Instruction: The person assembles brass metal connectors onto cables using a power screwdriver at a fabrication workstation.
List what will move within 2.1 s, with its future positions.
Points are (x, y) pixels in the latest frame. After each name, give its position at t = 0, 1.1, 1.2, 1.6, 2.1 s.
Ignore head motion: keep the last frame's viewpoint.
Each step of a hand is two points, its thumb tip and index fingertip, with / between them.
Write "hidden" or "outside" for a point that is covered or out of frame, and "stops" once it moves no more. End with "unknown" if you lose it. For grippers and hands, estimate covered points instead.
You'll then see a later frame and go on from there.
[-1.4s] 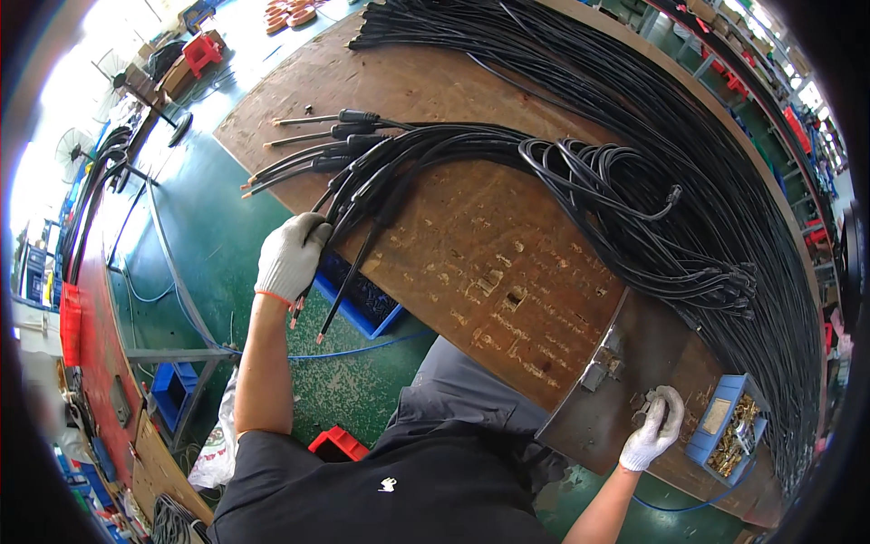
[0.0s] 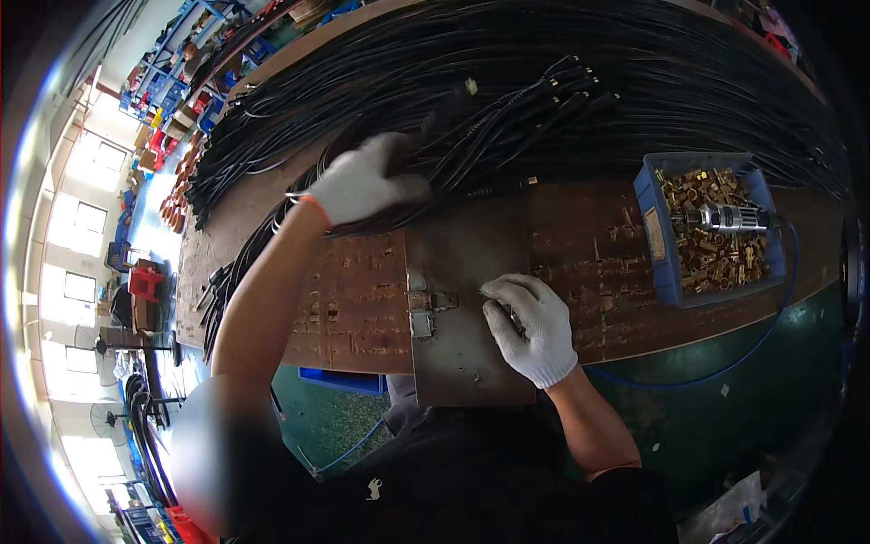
bundle of black cables with brass connectors: (401, 156) (361, 181) (350, 183) (312, 145) (261, 200)
left hand: (404, 164)/(389, 136) (454, 175)/(451, 151) (451, 172)/(450, 148) (363, 72)/(367, 59) (169, 161)/(172, 154)
right hand: (488, 308)/(490, 290) (505, 293)/(502, 278) (506, 290)/(503, 276) (534, 284)/(529, 275) (545, 287)/(538, 276)

